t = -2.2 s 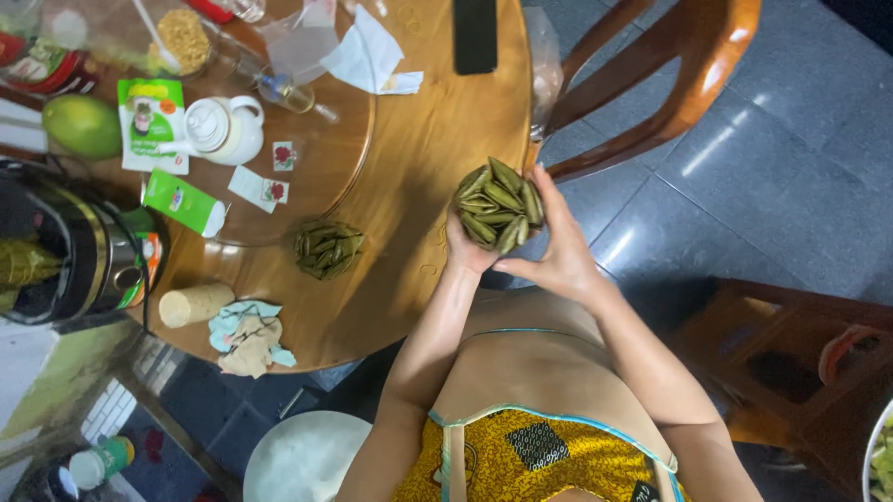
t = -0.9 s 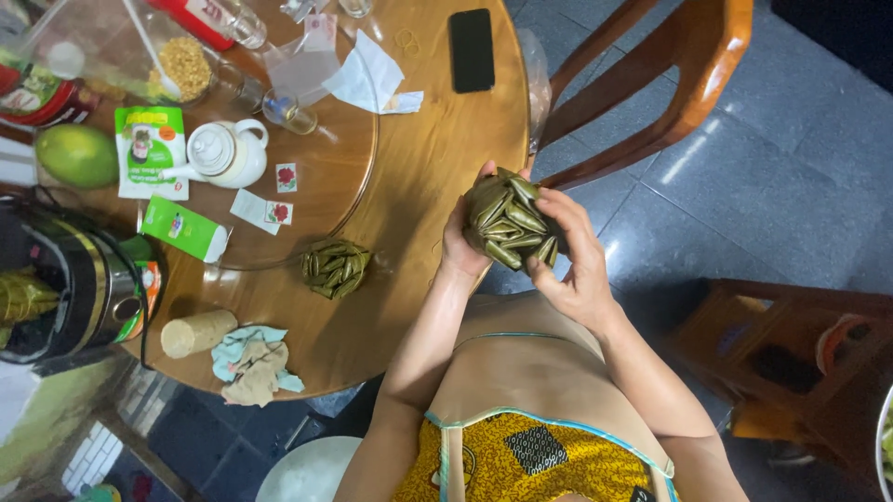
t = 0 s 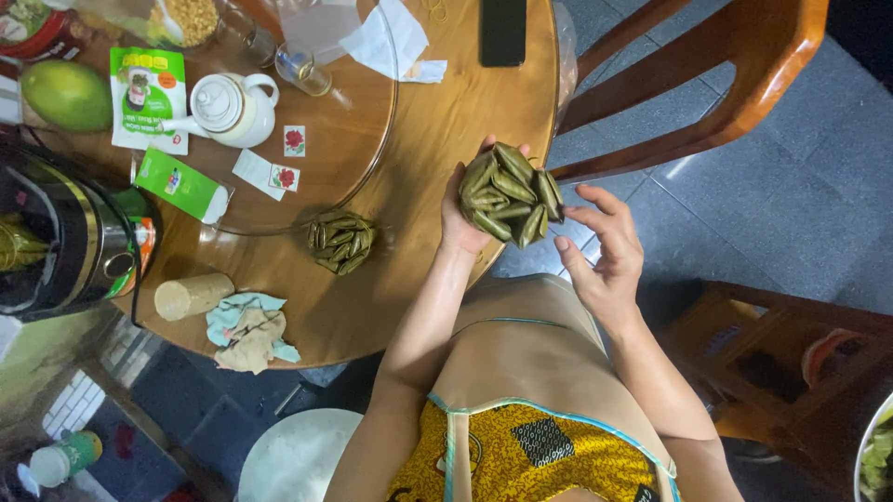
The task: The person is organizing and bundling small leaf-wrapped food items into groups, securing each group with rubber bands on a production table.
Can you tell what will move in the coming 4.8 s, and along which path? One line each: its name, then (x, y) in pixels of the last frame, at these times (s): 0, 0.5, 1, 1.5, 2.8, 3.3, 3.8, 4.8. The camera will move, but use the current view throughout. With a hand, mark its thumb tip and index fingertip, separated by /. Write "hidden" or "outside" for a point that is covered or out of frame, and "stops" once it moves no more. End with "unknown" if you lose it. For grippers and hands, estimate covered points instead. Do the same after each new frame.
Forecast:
banded bundle of leaf-wrapped parcels: (508, 195) (511, 201) (524, 220) (528, 223) (563, 224) (786, 398) outside (827, 460)
left hand: (462, 163)/(489, 137) (464, 172)/(489, 145) (481, 184)/(510, 151) (485, 189)/(510, 162) (522, 194)/(540, 196) (764, 366)/(767, 322) outside (862, 489)/(819, 436)
right hand: (560, 236)/(570, 208) (543, 253)/(542, 232) (566, 236)/(571, 224) (540, 234)/(566, 217) (606, 256)/(633, 178) (771, 411)/(870, 417) outside outside

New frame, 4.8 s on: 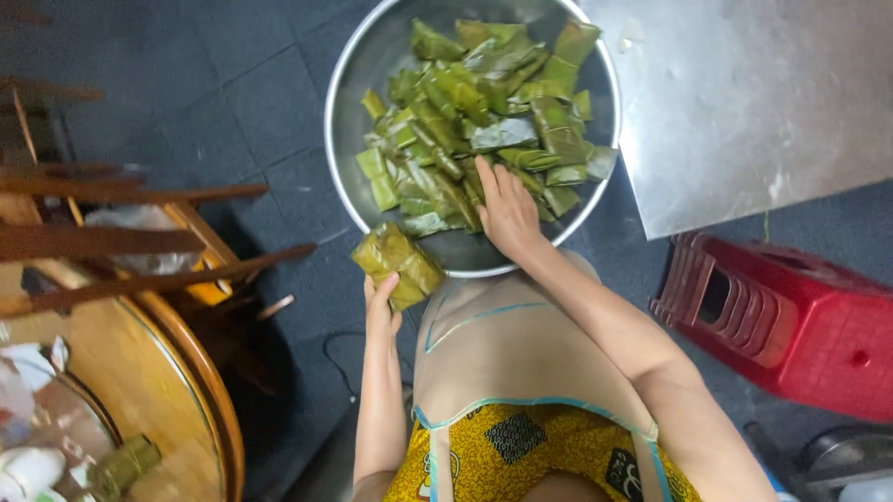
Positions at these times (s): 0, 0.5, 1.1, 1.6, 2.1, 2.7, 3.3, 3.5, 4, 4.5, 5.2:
banded bundle of leaf-wrapped parcels: (398, 265) (387, 245) (464, 138) (490, 144) (490, 144) (500, 155) (495, 138) (490, 142) (480, 147) (492, 158) (491, 158)
single flat leaf-wrapped parcel: hidden (479, 171) (548, 174) (542, 187) (546, 223) (539, 197) (487, 174) (477, 179) (468, 173) (493, 153) (493, 154)
left hand: (397, 272)/(375, 259) (384, 253)/(364, 236) (472, 155)/(428, 109) (503, 214)/(493, 176) (535, 250)/(521, 228) (480, 153)/(482, 148) (469, 159)/(469, 157) (464, 156)/(471, 155) (480, 150)/(491, 143) (476, 192)/(484, 185) (474, 207)/(468, 169)
right hand: (484, 207)/(481, 162) (454, 217)/(458, 177) (540, 181)/(557, 148) (529, 202)/(544, 166) (538, 245)/(565, 191) (535, 209)/(571, 153) (463, 201)/(526, 136) (464, 211)/(499, 143) (460, 203)/(499, 126) (485, 166)/(555, 128) (518, 168)/(549, 129)

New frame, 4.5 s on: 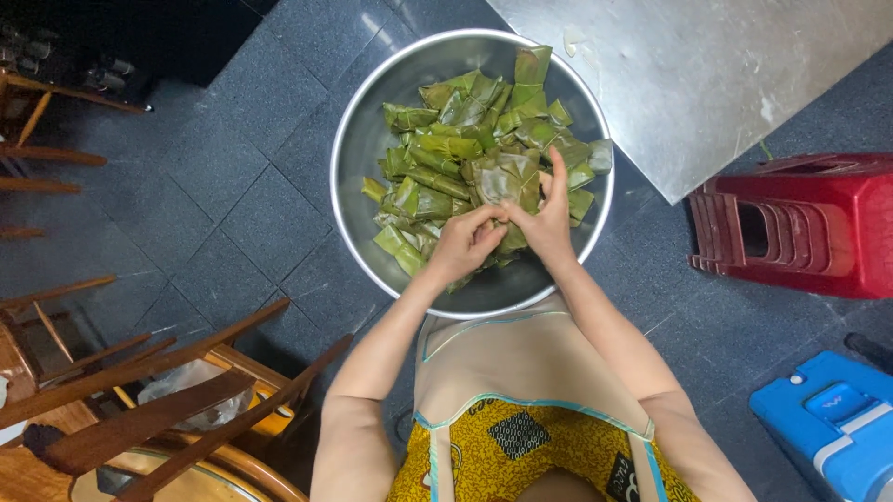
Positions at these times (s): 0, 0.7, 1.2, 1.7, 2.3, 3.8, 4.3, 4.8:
banded bundle of leaf-wrapped parcels: (507, 192) (502, 193) (500, 188) (501, 188) (720, 87) (749, 95) (484, 372) outside
left hand: (503, 228)/(509, 219) (506, 242)/(488, 211) (503, 234)/(487, 204) (511, 228)/(462, 188) (695, 147)/(665, 79) (721, 107)/(706, 66) (440, 417)/(422, 363) outside
right hand: (503, 202)/(551, 144) (528, 191)/(542, 147) (531, 175)/(544, 148) (485, 205)/(531, 139) (715, 136)/(750, 59) (748, 110)/(769, 47) (513, 380)/(471, 327) outside

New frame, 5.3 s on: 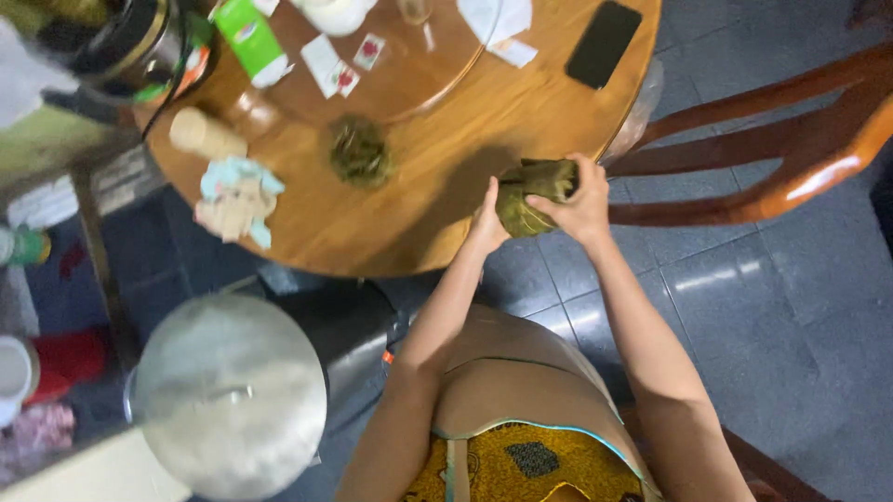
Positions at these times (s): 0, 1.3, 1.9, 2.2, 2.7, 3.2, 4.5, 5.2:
banded bundle of leaf-wrapped parcels: (536, 195) (517, 151) stops
left hand: (502, 167)/(511, 179) (493, 206)/(516, 178) (494, 215)/(516, 184) (495, 214)/(517, 185) (491, 215)/(514, 185) (489, 214)/(513, 185) (365, 207)/(343, 179) (349, 217)/(332, 173)
right hand: (529, 204)/(566, 156) (599, 299)/(626, 278) (528, 183)/(521, 160) (525, 175)/(521, 157) (527, 183)/(517, 164) (514, 174)/(515, 162) (624, 373)/(625, 366) (399, 209)/(367, 182)

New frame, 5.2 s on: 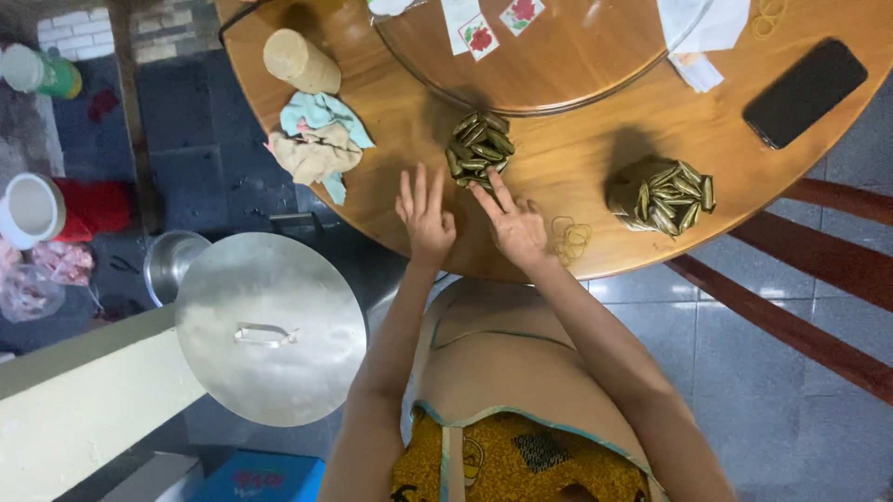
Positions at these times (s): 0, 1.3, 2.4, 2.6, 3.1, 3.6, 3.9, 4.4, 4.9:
left hand: (440, 213)/(441, 167) (447, 171)/(466, 135) outside outside outside outside outside outside outside
right hand: (496, 219)/(473, 183) (485, 202)/(484, 149) outside outside outside outside outside outside outside

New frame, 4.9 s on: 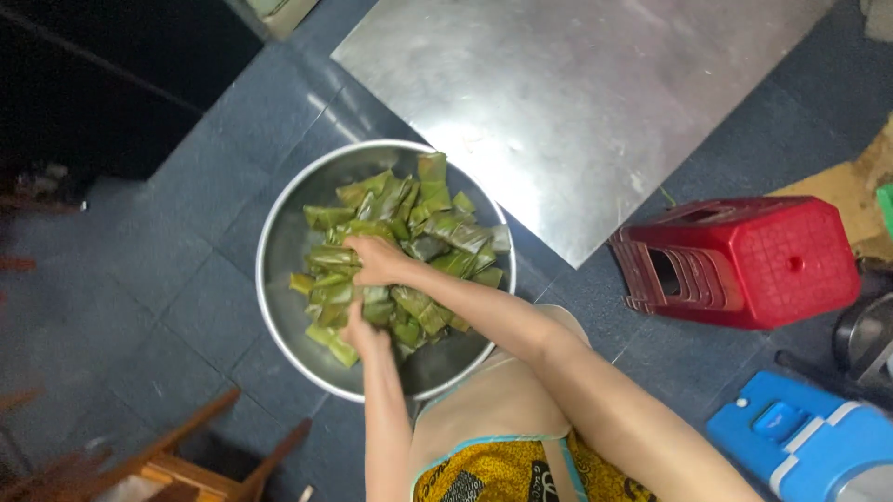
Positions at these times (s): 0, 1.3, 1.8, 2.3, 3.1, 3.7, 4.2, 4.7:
left hand: (360, 296)/(347, 306) (374, 311)/(347, 321) (343, 324)/(355, 305) (344, 306)/(357, 288) (374, 305)/(362, 289) (327, 316)/(359, 286) (340, 332)/(359, 282) (372, 323)/(383, 295)
right hand: (361, 282)/(342, 244) (405, 297)/(366, 263) (377, 321)/(356, 264) (390, 285)/(372, 234) (388, 316)/(368, 259) (362, 315)/(368, 250) (367, 305)/(363, 259) (357, 327)/(349, 282)

